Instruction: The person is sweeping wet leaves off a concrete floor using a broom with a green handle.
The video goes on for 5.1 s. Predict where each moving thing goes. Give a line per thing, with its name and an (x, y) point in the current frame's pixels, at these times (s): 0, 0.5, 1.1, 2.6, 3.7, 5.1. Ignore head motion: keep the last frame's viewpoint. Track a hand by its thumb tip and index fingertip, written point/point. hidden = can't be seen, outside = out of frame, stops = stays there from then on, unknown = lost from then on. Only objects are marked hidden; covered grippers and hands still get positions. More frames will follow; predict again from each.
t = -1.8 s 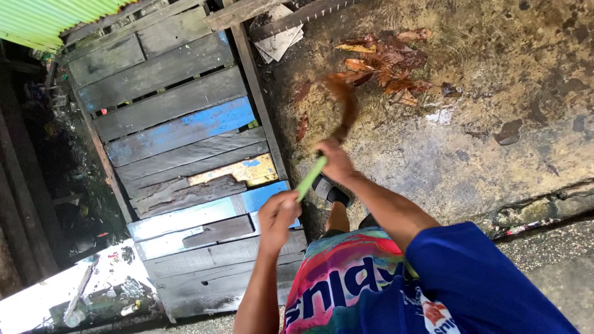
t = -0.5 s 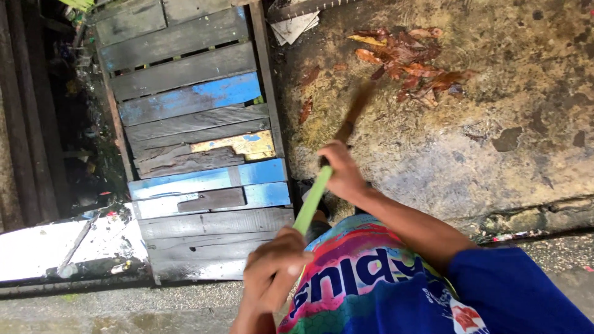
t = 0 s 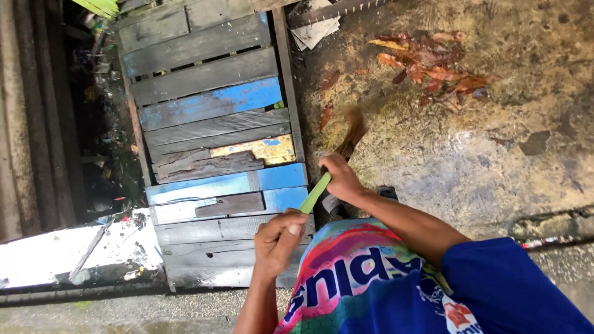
stick broom with green handle: (328, 174) (278, 177) (292, 200) (305, 171) (271, 173) (374, 135)
small orange wet leaf: (326, 115) (326, 115) (326, 115) (332, 101) (345, 103) (345, 103)
small reddish-brown wet leaf: (329, 81) (329, 81) (329, 81) (326, 85) (348, 77) (348, 77)
left hand: (295, 226)/(302, 219) (254, 231)/(260, 224) (281, 290)/(288, 283) (296, 260)/(303, 254) (244, 234)/(250, 229) (348, 185)/(355, 182)
right hand: (323, 175)/(318, 167) (279, 175)/(276, 166) (298, 199)/(290, 191) (303, 174)/(297, 163) (279, 173)/(274, 169) (367, 137)/(366, 128)

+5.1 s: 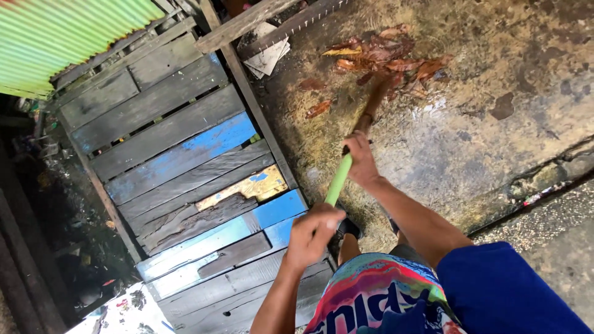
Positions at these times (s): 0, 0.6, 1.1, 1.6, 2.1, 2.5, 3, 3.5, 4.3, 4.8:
stick broom with green handle: (349, 157) (339, 179) (371, 164) (477, 137) (475, 150) (473, 163) (519, 157) (517, 174) (563, 197) (547, 217)
long orange-brown wet leaf: (431, 68) (431, 68) (431, 68) (465, 60) (498, 81) stops
left hand: (332, 219)/(339, 214) (317, 225)/(323, 218) (384, 255)/(385, 242) (496, 203)/(502, 198) (506, 213)/(510, 202) (562, 264)/(571, 254) (569, 255)/(581, 251) (562, 242)/(571, 236) outside outside
right hand: (346, 153)/(342, 146) (333, 179)/(333, 171) (347, 160)/(351, 154) (439, 140)/(445, 126) (426, 153)/(429, 149) (414, 164)/(417, 154) (460, 158)/(467, 144) (467, 174)/(468, 163) (498, 189)/(501, 184) (494, 211)/(497, 206)

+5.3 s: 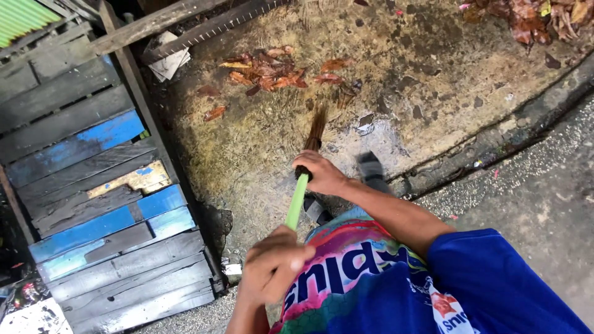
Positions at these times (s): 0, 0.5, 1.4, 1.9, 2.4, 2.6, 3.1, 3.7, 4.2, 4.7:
stick broom with green handle: (303, 175) (363, 156) (324, 171) (329, 153) (381, 134) (422, 119) (470, 87) (491, 57) (506, 34) (577, 22)
left hand: (302, 258)/(310, 248) (399, 255)/(403, 245) (355, 261)/(359, 251) (318, 236)/(324, 228) (384, 193)/(389, 185) (460, 212)/(464, 203) (497, 138)/(502, 133) (491, 102)/(497, 98) (544, 85)/(553, 79) (573, 63)/(581, 57)
right hand: (300, 179)/(295, 167) (339, 165)/(336, 154) (312, 175)/(308, 167) (322, 156)/(320, 148) (364, 141)/(362, 132) (387, 129)/(385, 118) (428, 97)/(430, 92) (449, 69)/(456, 64) (451, 49)/(455, 45) (530, 37)/(535, 28)

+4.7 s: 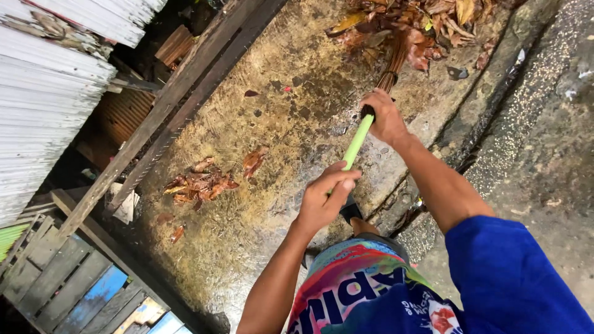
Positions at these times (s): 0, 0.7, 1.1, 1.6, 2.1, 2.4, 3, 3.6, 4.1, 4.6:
stick broom with green handle: (368, 116) (380, 141) (349, 183) (257, 262) (221, 279) (200, 303) (238, 274) (264, 229) (249, 216) (302, 185)
long orange-brown wet leaf: (252, 161) (252, 161) (252, 161) (252, 161) (225, 186) (219, 198) (252, 185) (279, 152) (261, 160) (323, 118)
narrow reddish wet leaf: hidden hidden hidden hidden hidden (231, 189) (249, 179) stops
left hand: (348, 184)/(355, 175) (375, 223)/(381, 213) (359, 272)/(363, 263) outside outside outside outside outside (234, 305)/(237, 299) (267, 278)/(272, 272)
right hand: (363, 113)/(360, 107) (371, 139)/(370, 131) (344, 177)/(337, 170) (265, 245)/(260, 240) (234, 261)/(231, 257) (221, 277)/(214, 275) (248, 252)/(242, 249) (267, 211)/(265, 207) (254, 204)/(251, 199) (299, 170)/(297, 166)

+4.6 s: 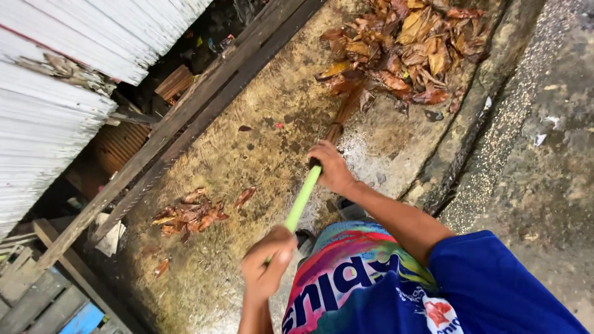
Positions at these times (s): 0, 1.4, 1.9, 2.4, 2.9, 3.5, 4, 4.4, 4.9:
stick broom with green handle: (316, 167) (343, 139) (348, 165) (329, 195) (237, 281) (204, 331) outside outside (250, 273)
narrow reddish wet leaf: (245, 198) (245, 198) (245, 198) (245, 198) (245, 198) (205, 223) (192, 231) (192, 231) (220, 205)
left hand: (289, 248)/(293, 242) (286, 222)/(293, 217) (317, 234)/(318, 234) (318, 276)/(316, 270) outside outside outside outside outside
right hand: (308, 163)/(307, 157) (332, 143)/(333, 132) (344, 168)/(337, 148) (321, 199)/(317, 194) (248, 265)/(240, 258) (227, 312)/(221, 313) (209, 331)/(202, 332) (216, 312)/(210, 314) (265, 257)/(260, 256)

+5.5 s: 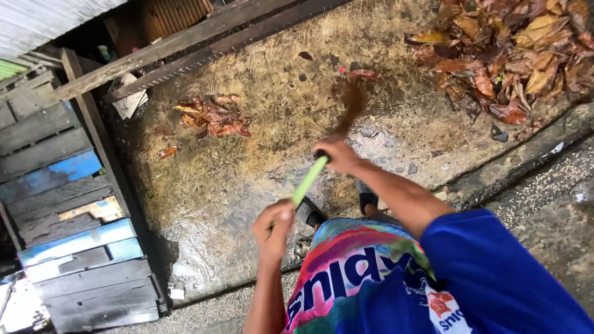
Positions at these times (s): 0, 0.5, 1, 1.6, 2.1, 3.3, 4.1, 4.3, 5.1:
stick broom with green handle: (323, 159) (349, 139) (385, 128) (361, 149) (366, 143) (389, 121) (420, 112) (363, 115) (262, 147)
narrow reddish wet leaf: (362, 74) (487, 35) (487, 35) hidden hidden hidden hidden hidden hidden
left hand: (290, 215)/(295, 209) (327, 215)/(330, 207) (367, 217)/(372, 212) (339, 210)/(344, 204) (349, 200)/(354, 194) (354, 191)/(361, 188) (398, 165)/(405, 160) (348, 192)/(352, 190) (221, 203)/(227, 199)
right hand: (315, 160)/(315, 156) (326, 141)/(328, 140) (359, 129)/(359, 128) (344, 149)/(344, 151) (342, 146)/(343, 144) (368, 122)/(370, 119) (398, 119)/(400, 112) (342, 126)/(343, 117) (277, 145)/(275, 137)

